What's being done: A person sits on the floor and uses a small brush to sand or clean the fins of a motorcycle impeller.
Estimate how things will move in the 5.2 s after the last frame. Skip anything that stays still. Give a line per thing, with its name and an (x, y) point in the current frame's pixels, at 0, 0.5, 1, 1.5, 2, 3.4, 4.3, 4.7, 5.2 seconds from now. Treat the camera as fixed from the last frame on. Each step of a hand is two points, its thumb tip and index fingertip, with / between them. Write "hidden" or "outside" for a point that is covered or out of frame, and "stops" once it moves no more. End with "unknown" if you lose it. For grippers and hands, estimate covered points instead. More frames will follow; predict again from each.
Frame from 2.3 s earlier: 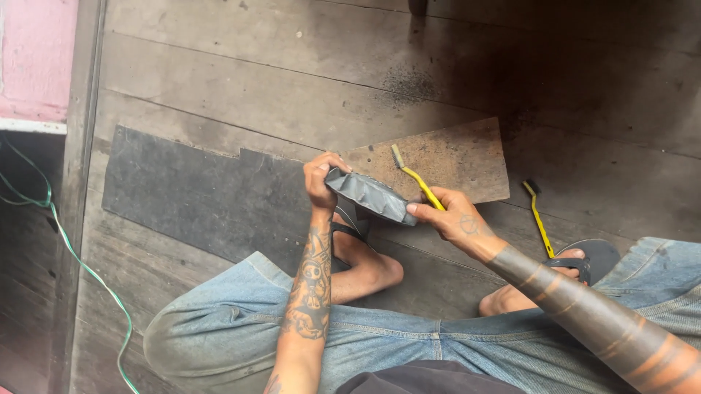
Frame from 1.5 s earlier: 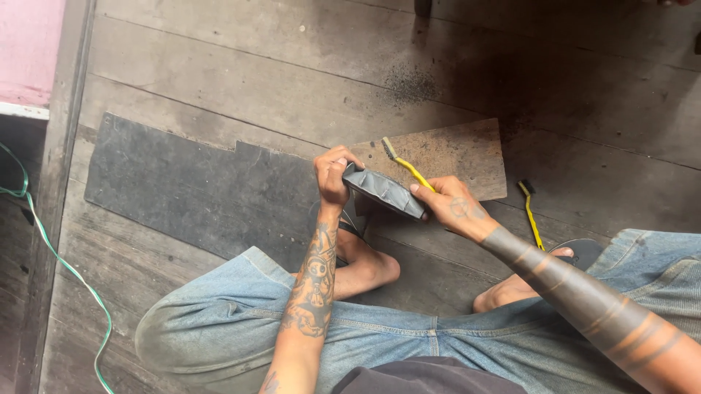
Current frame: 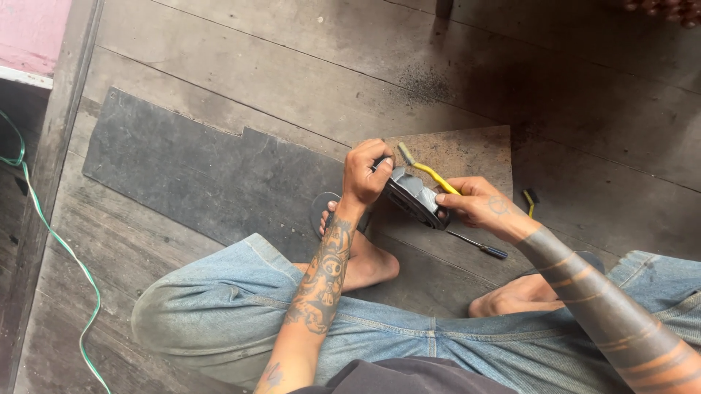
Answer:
small yellow brush with pale bristles: (441, 183) (484, 212) (461, 235) (445, 213) (452, 228) (458, 220) (461, 227) stops
left hand: (393, 159)/(392, 168) (383, 164)/(390, 164) (387, 164)/(393, 165) (382, 157)/(384, 170) (372, 159)/(377, 173) (384, 166)/(390, 167) stops
right hand: (437, 198)/(443, 207) (511, 241)/(494, 201) (481, 276)/(467, 231) (465, 250)/(445, 209) (477, 256)/(450, 228) (477, 259)/(467, 212) (481, 261)/(472, 220) (482, 273)/(473, 228) (476, 266)/(470, 224)

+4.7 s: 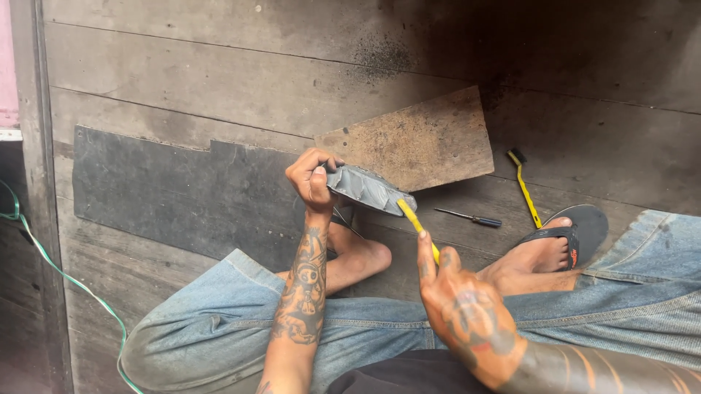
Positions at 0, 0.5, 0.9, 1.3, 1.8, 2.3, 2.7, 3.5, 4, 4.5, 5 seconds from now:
gray finned impeller: (369, 190) (368, 191) (367, 190) (368, 191) (370, 192) (370, 193) (368, 193) (368, 193) (359, 195) (359, 198) (360, 202)
small yellow brush with pale bristles: (423, 232) (421, 228) (422, 231) (415, 222) (415, 214) (415, 216) (407, 208) (406, 212) (430, 209) (418, 196) (406, 204)
right hand: (450, 272)/(433, 226) (443, 265)/(430, 221) (448, 269)/(431, 223) (439, 257)/(423, 211) (439, 252)/(424, 207) (440, 252)/(424, 208) (430, 241)/(417, 197) (429, 246)/(415, 203) (462, 226)/(434, 207) (447, 187)/(433, 189) (406, 206)/(404, 197)

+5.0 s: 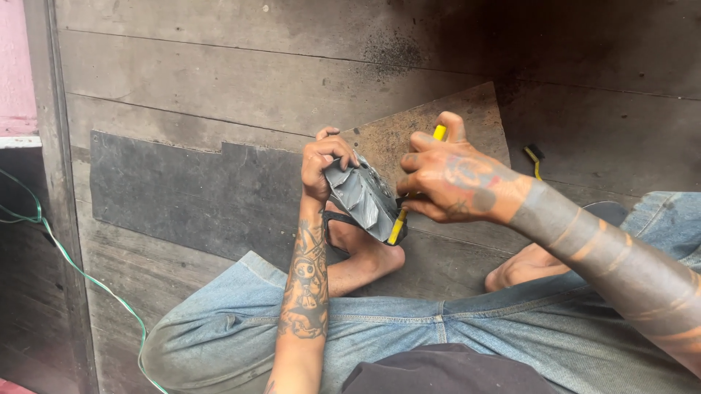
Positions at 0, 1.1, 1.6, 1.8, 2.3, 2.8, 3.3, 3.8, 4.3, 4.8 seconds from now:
gray finned impeller: (365, 199) (370, 211) (370, 181) (369, 173) (375, 167) (379, 163) (381, 158) (377, 158) (365, 158) (367, 150)
small yellow brush with pale bristles: (411, 199) (383, 211) (386, 169) (392, 154) (390, 160) (407, 173) (401, 185) (450, 152) (448, 142) (452, 126)
left hand: (333, 158)/(345, 172) (353, 164)/(379, 169) (352, 164)/(367, 131) (337, 179)/(361, 158) (346, 187)/(367, 179) (341, 184)/(362, 183) (345, 178)/(369, 180) (343, 178)/(365, 179) (329, 180)/(351, 179) (334, 174)/(344, 164)
right hand: (411, 201)/(409, 192) (389, 212)/(354, 197) (373, 174)/(365, 141) (383, 159)/(382, 127) (379, 167)/(375, 136) (402, 184)/(412, 152) (392, 186)/(420, 188) (441, 153)/(472, 153) (439, 142)/(466, 149) (443, 125)/(467, 130)

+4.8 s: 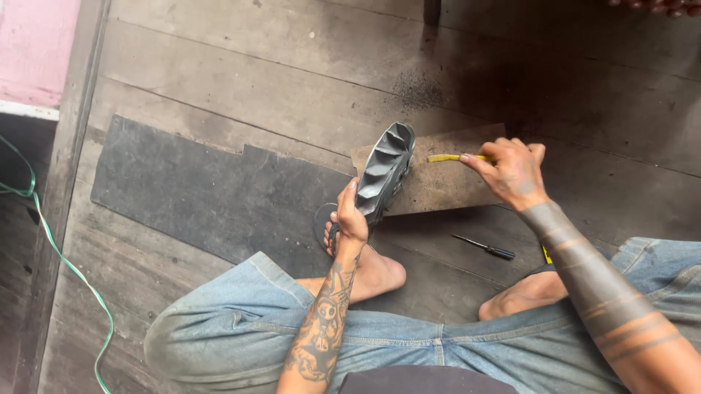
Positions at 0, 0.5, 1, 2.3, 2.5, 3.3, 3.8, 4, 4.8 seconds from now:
gray finned impeller: (384, 172) (388, 179) (395, 178) stops
small yellow brush with pale bristles: (470, 159) (442, 180) (418, 186) (426, 183) (431, 179) (423, 183) (420, 184) (411, 191) (466, 173)
left hand: (351, 190)/(361, 183) (358, 190)/(378, 197) (366, 191)/(382, 190) (364, 193)/(383, 198) (366, 193)/(385, 197) (370, 196)/(386, 200) (370, 196)/(385, 199) (370, 197)/(385, 200) (364, 193)/(385, 191)
right hand: (463, 156)/(482, 164) (437, 178)/(457, 183) (413, 186)/(430, 189) (422, 185)/(440, 185) (427, 181)/(444, 181) (418, 185)/(435, 183) (415, 186)/(432, 184) (405, 194)/(422, 192) (459, 178)/(477, 174)

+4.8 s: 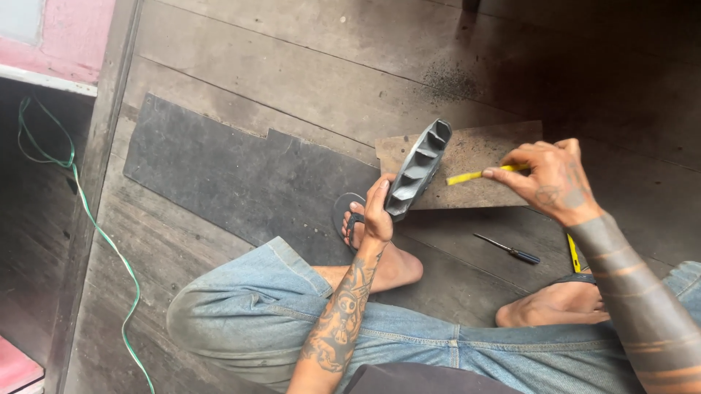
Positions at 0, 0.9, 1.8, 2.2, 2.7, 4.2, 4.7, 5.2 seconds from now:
small yellow brush with pale bristles: (492, 172) (444, 190) (443, 192) (434, 200) (442, 191) (442, 181) (462, 167) (463, 162)
left hand: (384, 185)/(405, 184) (400, 183)/(410, 188) (396, 180)/(409, 185) (405, 179)/(413, 185) (397, 180)/(407, 186) (405, 179)/(412, 186) (399, 176)/(409, 182) (391, 172)/(409, 173)
right hand: (485, 176)/(505, 173) (436, 190)/(462, 190) (438, 191)/(462, 193) (426, 197)/(452, 197) (437, 189)/(458, 190) (439, 180)/(460, 176) (445, 170)/(467, 167) (453, 163)/(475, 161)

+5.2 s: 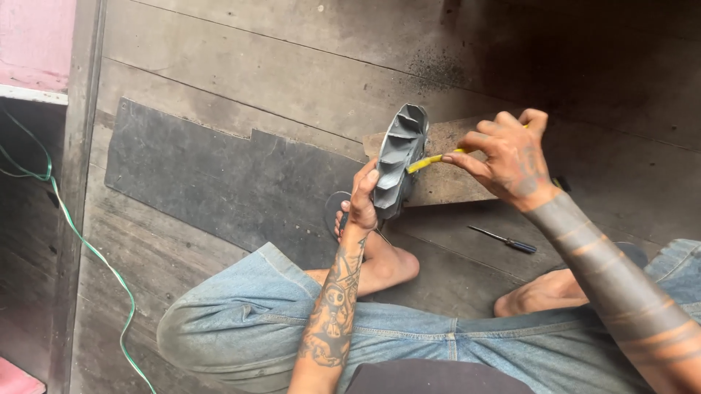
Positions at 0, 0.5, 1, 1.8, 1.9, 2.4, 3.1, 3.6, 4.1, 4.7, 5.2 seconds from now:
small yellow brush with pale bristles: (452, 154) (446, 167) (421, 195) (431, 190) (424, 198) (436, 179) (425, 194) (436, 175) (435, 178) (431, 174) (434, 170)
left hand: (378, 169)/(397, 168) (387, 174)/(400, 178) (393, 175)/(402, 179) (396, 177)/(403, 181) (393, 180)/(400, 182) (388, 173)/(399, 177) (396, 175)/(404, 178) (399, 175)/(407, 179) (396, 175)/(404, 179) stops
right hand: (442, 156)/(466, 152) (430, 171)/(455, 167) (412, 201)/(438, 191) (425, 191)/(451, 184) (415, 198)/(439, 192) (426, 178)/(455, 173) (414, 196)/(442, 188) (432, 177)/(455, 170) (427, 179)/(451, 171) (420, 181)/(443, 169) (426, 175)/(450, 166)

